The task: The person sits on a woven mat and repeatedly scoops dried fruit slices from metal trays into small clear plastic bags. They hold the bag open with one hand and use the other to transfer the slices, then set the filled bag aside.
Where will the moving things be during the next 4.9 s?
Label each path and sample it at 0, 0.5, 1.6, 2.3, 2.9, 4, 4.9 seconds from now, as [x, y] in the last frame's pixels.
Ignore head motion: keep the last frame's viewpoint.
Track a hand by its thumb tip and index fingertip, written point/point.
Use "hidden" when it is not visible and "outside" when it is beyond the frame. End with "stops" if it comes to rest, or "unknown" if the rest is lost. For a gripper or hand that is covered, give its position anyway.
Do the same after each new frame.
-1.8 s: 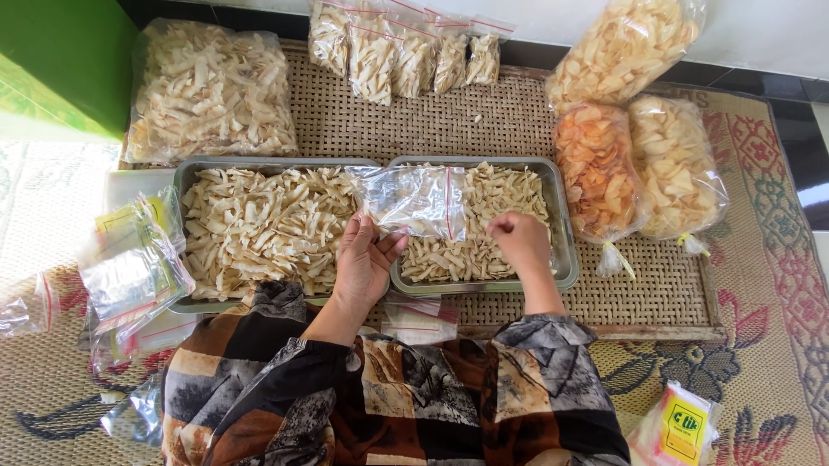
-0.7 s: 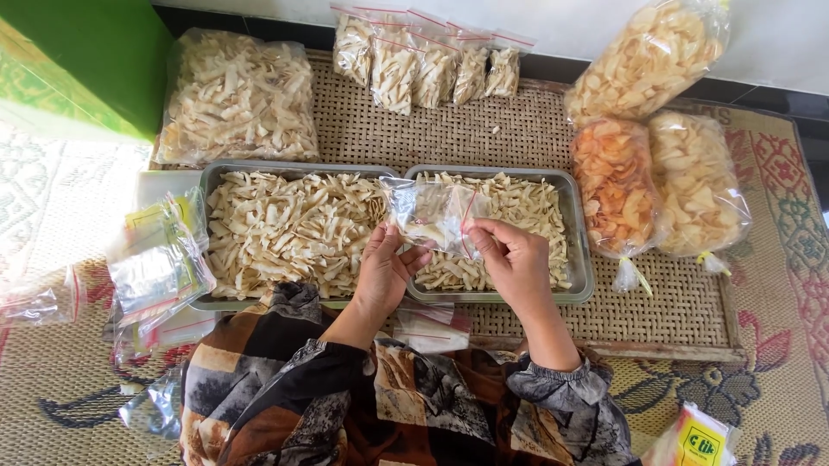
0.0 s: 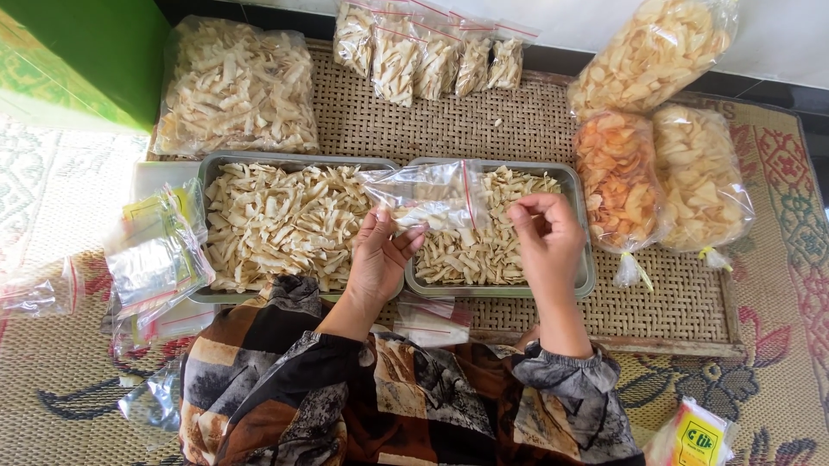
small clear zip bag with red seal: [425, 197] [421, 193] [420, 193] [450, 208] [440, 224] [442, 205] [435, 199]
wide pale dried slice: hidden hidden [507, 198] [470, 217] [443, 228] hidden hidden
left hand: [382, 217]/[389, 210] [381, 215]/[386, 210] [379, 215]/[385, 209] [409, 223]/[410, 210] [424, 230]/[423, 215] [397, 216]/[400, 195] [387, 210]/[389, 189]
right hand: [516, 201]/[515, 204] [467, 256]/[460, 241] [529, 218]/[528, 204] [491, 222]/[494, 210] [466, 236]/[465, 220] [476, 256]/[480, 242] [469, 262]/[470, 259]

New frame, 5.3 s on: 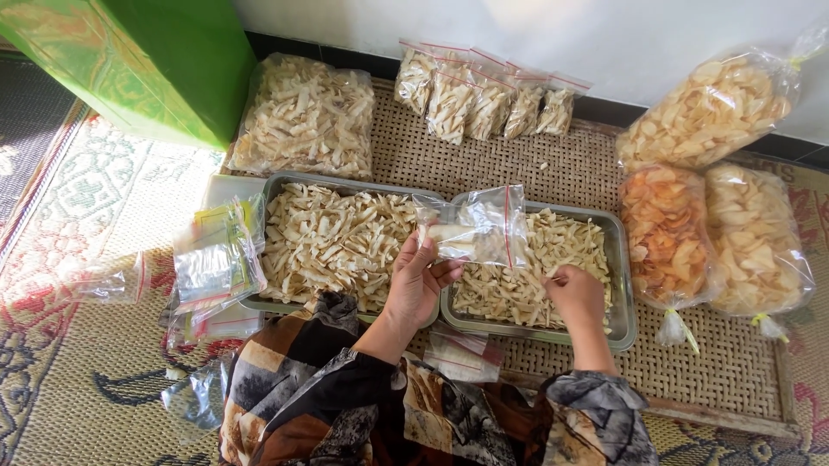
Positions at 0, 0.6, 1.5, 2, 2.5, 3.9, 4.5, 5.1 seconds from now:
small clear zip bag with red seal: [471, 227] [475, 230] [481, 242] [485, 246] [487, 246] [480, 237] stops
curved pale dried slice: [549, 278] [565, 257] [506, 263] hidden hidden hidden hidden hidden
left hand: [427, 244]/[431, 227] [429, 244]/[434, 226] [440, 251]/[444, 237] [447, 257]/[448, 244] [447, 258]/[450, 247] [436, 249]/[441, 239] stops
right hand: [538, 285]/[546, 284] [561, 257]/[570, 252] [520, 256]/[522, 252] [508, 259]/[500, 248] [511, 261]/[512, 254] [490, 321]/[496, 276] [528, 294]/[533, 295] [537, 275]/[541, 271]

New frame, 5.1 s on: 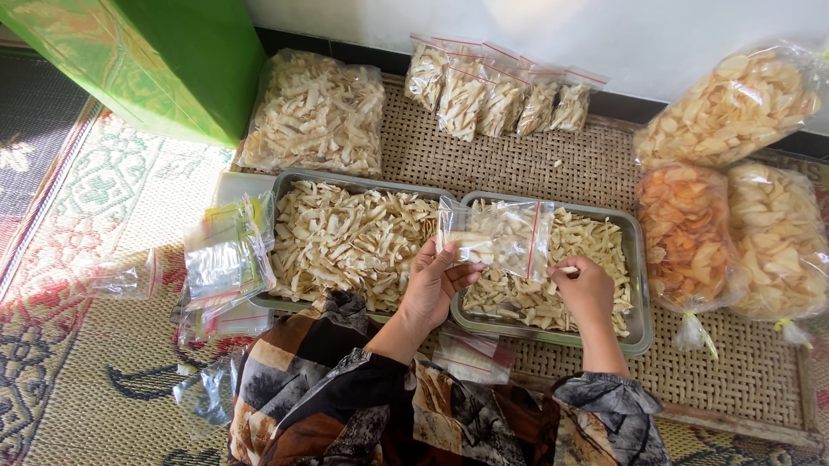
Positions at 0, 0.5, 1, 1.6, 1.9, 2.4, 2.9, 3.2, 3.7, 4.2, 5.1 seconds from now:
small clear zip bag with red seal: [495, 237] [493, 235] [485, 230] [486, 235] [485, 231] [487, 233] [490, 239] [490, 242] [497, 249] [503, 253] [488, 231]
thin pale dried slice: [565, 269] [563, 265] [555, 240] [513, 243] [514, 242] [506, 246] [505, 250] [500, 253] hidden hidden hidden
left hand: [450, 247]/[453, 240] [449, 246]/[451, 238] [445, 244]/[448, 235] [447, 249]/[450, 238] [449, 246]/[447, 232] [455, 248]/[453, 235] [455, 251]/[455, 239] [456, 253]/[456, 241] [474, 259]/[477, 243] [467, 261]/[470, 251] [450, 245]/[455, 225]
right hand: [547, 275]/[552, 272] [568, 268]/[564, 263] [569, 241]/[573, 231] [528, 255]/[532, 244] [540, 254]/[539, 242] [532, 261]/[534, 246] [528, 261]/[529, 252] [526, 265]/[523, 251] [512, 265]/[515, 252] [525, 264]/[528, 226] [561, 286]/[556, 287]

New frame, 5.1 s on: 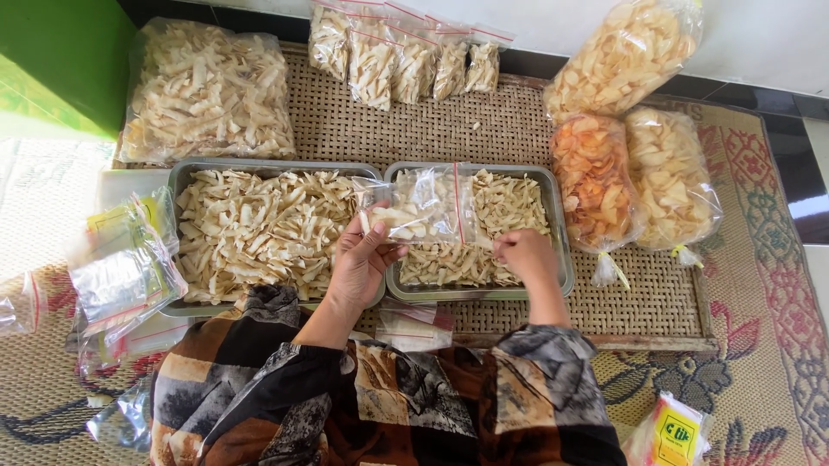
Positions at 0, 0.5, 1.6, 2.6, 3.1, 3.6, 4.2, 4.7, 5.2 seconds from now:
small clear zip bag with red seal: [418, 206] [425, 214] [441, 237] [419, 210] [423, 213] [426, 214] [434, 231] [435, 227] [434, 237]
pale dried slice: [483, 242] [477, 219] [439, 241] hidden hidden hidden hidden hidden hidden
thin pale dried slice: hidden hidden hidden hidden [488, 224] [493, 204] [457, 222] hidden hidden
left hand: [381, 225]/[384, 204] [389, 229]/[391, 207] [421, 249]/[427, 231] [382, 230]/[383, 209] [387, 231]/[387, 210] [391, 231]/[389, 207] [406, 240]/[405, 214] [411, 242]/[415, 218] [415, 244]/[420, 224]
right hand: [497, 250]/[493, 251] [490, 225]/[491, 221] [445, 240]/[448, 230] [484, 248]/[483, 242] [486, 233]/[488, 226] [505, 205]/[509, 200] [459, 231]/[463, 219] [456, 226]/[460, 220] [443, 246]/[445, 234]

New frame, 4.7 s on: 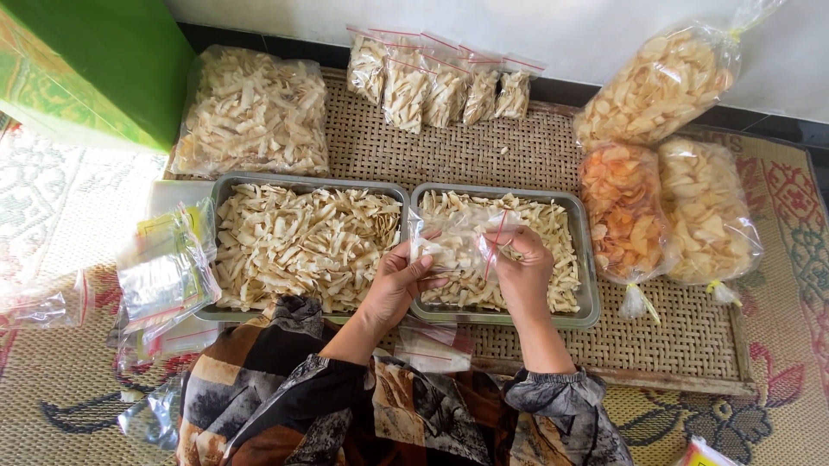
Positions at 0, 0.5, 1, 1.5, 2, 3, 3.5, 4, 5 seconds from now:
small clear zip bag with red seal: [457, 243] [456, 252] [450, 246] [432, 228] [438, 233] stops
left hand: [433, 257]/[438, 233] [437, 258]/[443, 239] [413, 244]/[424, 237] [392, 238]/[401, 224] stops
right hand: [479, 243]/[482, 237] [465, 262]/[467, 250] [468, 267]/[466, 224] [544, 291]/[569, 272] [519, 267]/[524, 253] [527, 264]/[541, 244] [559, 258]/[557, 247] [511, 261]/[514, 240] [539, 239]/[541, 232]

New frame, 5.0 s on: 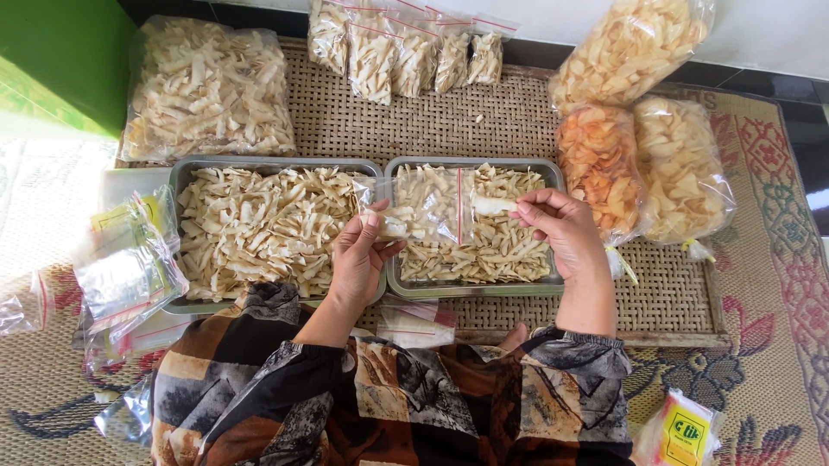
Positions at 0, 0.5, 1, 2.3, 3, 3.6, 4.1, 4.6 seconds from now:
small clear zip bag with red seal: [414, 207] [421, 212] [420, 222] [412, 202] [415, 205] [431, 218] stops
wide pale dried slice: [494, 206] [446, 213] [420, 227] hidden hidden hidden hidden hidden
long pale dried slice: hidden hidden hidden [488, 221] [478, 210] [444, 224] stops
left hand: [374, 218]/[383, 201] [381, 220]/[390, 204] [394, 225]/[402, 215] [371, 219]/[378, 212] [373, 217]/[382, 209] [398, 230]/[404, 212] [398, 230]/[405, 212] [397, 226]/[411, 209]
right hand: [517, 208]/[519, 200] [467, 220]/[462, 210] [438, 229]/[439, 213] [490, 226]/[488, 222] [497, 213]/[492, 204] [467, 226]/[478, 215] [465, 229]/[476, 217] [463, 234]/[474, 222]

